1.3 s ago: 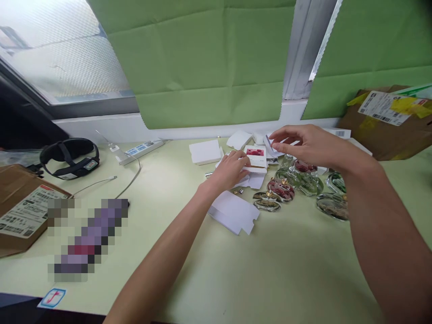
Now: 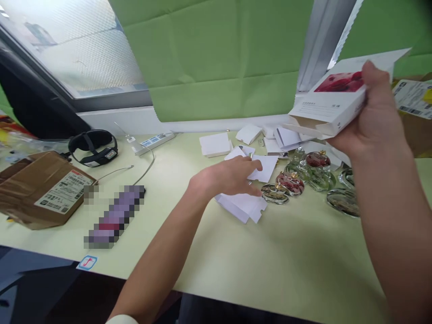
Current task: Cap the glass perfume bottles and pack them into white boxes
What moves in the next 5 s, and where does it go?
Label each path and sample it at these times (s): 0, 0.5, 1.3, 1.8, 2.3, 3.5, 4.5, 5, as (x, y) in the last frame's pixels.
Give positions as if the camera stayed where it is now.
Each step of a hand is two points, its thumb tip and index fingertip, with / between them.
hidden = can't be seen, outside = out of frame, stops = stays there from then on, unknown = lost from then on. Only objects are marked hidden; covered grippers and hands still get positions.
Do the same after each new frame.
white box with rose picture: (341, 95) (294, 117) (281, 122) (279, 112) (277, 105) stops
folded white cardboard insert: (242, 205) (236, 186) (233, 183) stops
left hand: (262, 196)/(262, 176) (236, 202)/(240, 190) (275, 156)/(286, 112) (272, 154)/(280, 106) (274, 148)/(281, 99) (271, 148)/(277, 97) (277, 148)/(281, 104) (273, 145)/(280, 107)
right hand: (358, 67)/(348, 77) (317, 90)/(307, 93) (290, 109)/(276, 111) (288, 123)/(284, 96) (304, 130)/(313, 82) (293, 141)/(282, 111) (292, 148)/(289, 124) (291, 148)/(289, 124)

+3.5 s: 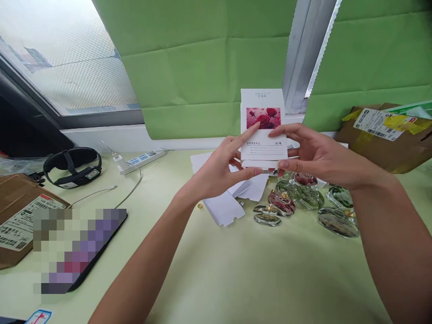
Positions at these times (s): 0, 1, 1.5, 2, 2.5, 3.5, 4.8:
white box with rose picture: (263, 127) (265, 128) (265, 125) (262, 124) (260, 119) (261, 126) (259, 126)
folded white cardboard insert: (224, 208) (224, 208) (224, 208) (224, 208) (224, 208) (224, 208) (212, 178)
folded white cardboard insert: (238, 186) (238, 186) (238, 186) (238, 186) (238, 186) (238, 186) (238, 171)
left hand: (261, 173)/(263, 125) (266, 172)/(267, 131) (263, 169)/(266, 134) (261, 165)/(263, 131) (259, 163)/(263, 129) (258, 165)/(263, 132) (240, 198)/(243, 187)
right hand: (281, 166)/(268, 137) (280, 173)/(276, 149) (279, 172)/(276, 149) (275, 168)/(270, 141) (273, 163)/(269, 133) (270, 166)/(262, 128) (273, 169)/(262, 129)

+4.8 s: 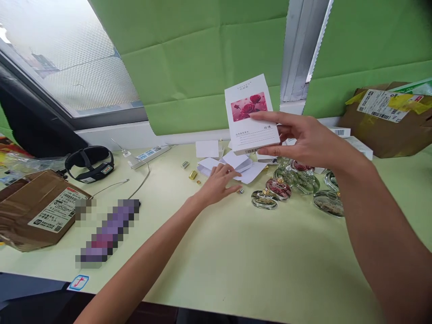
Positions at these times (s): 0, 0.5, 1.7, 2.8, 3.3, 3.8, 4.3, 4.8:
white box with rose picture: (251, 115) (244, 122) (197, 208) stops
clear oval glass perfume bottle: (264, 200) (264, 200) (264, 200) (264, 200) (264, 200) (249, 200) (248, 199) (253, 202)
small gold spray nozzle: hidden hidden hidden hidden (255, 194) (268, 181) (270, 181) (262, 192)
left hand: (239, 185)/(241, 175) (239, 164)/(242, 162) (216, 187)/(219, 180) (242, 183)/(247, 170) (253, 198)/(263, 182) (251, 199)/(252, 177) (253, 206)/(255, 185) (253, 213)/(257, 184)
right hand: (261, 154)/(250, 117) (257, 158)/(243, 124) (277, 177)/(264, 164) (265, 185)/(261, 178) (256, 194)/(252, 184) (271, 181)/(263, 179) (272, 179)/(263, 179) (259, 199)/(259, 190)

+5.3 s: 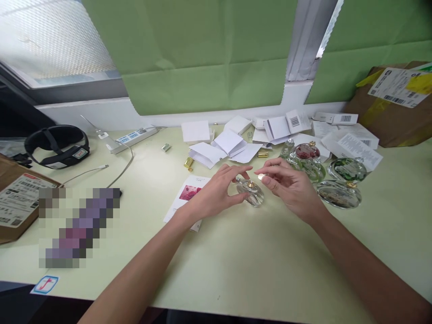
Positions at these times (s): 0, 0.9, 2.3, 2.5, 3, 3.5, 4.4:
small gold spray nozzle: (261, 176) hidden (261, 185) (258, 184) (254, 185) (253, 185) (251, 173)
left hand: (250, 195)/(257, 169) (254, 187)/(264, 179) (260, 190)/(255, 179) (256, 188)/(254, 176) (251, 199)/(255, 171) (249, 197)/(259, 184) (244, 182)/(253, 165)
right hand: (262, 180)/(256, 174) (258, 182)/(249, 178) (261, 191)/(260, 181) (260, 187)/(256, 180) (255, 186)/(250, 180) (257, 186)/(251, 177) (256, 189)/(250, 168)

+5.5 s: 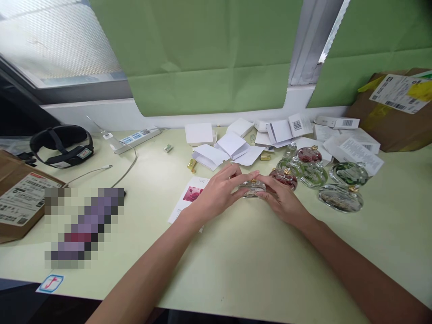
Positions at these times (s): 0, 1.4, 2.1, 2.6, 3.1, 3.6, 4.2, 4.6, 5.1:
gold cylindrical cap: (192, 165) (192, 165) (192, 165) (192, 165) (192, 165) (189, 162) (186, 160) (220, 157) (249, 176)
left hand: (248, 189)/(261, 173) (208, 159)/(214, 157) (250, 190)/(249, 176) (257, 204)/(244, 194) (259, 206)/(249, 199) (206, 161)/(206, 159) (188, 163)/(186, 164) (218, 160)/(218, 156) (249, 182)/(250, 172)
right hand: (259, 191)/(251, 177) (258, 193)/(249, 175) (258, 194)/(250, 175) (267, 183)/(258, 174) (263, 198)/(257, 174) (256, 201)/(252, 184) (253, 199)/(250, 184) stops

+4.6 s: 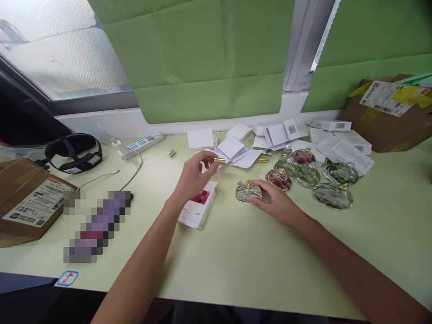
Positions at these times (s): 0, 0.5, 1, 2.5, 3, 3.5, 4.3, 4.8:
white box with rose picture: (198, 205) (198, 205) (198, 205) (204, 241) (207, 210) (196, 208) stops
clear oval glass perfume bottle: (248, 192) (249, 192) (248, 190) (250, 193) (250, 193) (249, 187) (252, 170) (250, 168)
gold cylindrical cap: (219, 160) (246, 177) (248, 180) (249, 183) (249, 183) (249, 177) (253, 159) (251, 160)
plain white open box: hidden hidden hidden (323, 117) (346, 152) (308, 173) (270, 191) (260, 184)
left hand: (218, 163)/(218, 160) (246, 182)/(247, 173) (252, 188)/(252, 180) (205, 262)/(235, 206) (221, 226)/(232, 193) (247, 189)/(245, 183) (254, 179)/(253, 169) (250, 183)/(242, 164)
right hand: (250, 198)/(248, 184) (250, 198)/(247, 184) (252, 199)/(250, 171) (321, 120)/(333, 97) (379, 134)/(317, 136) (334, 163)/(279, 159) (275, 196)/(256, 180) (268, 196)/(255, 179)

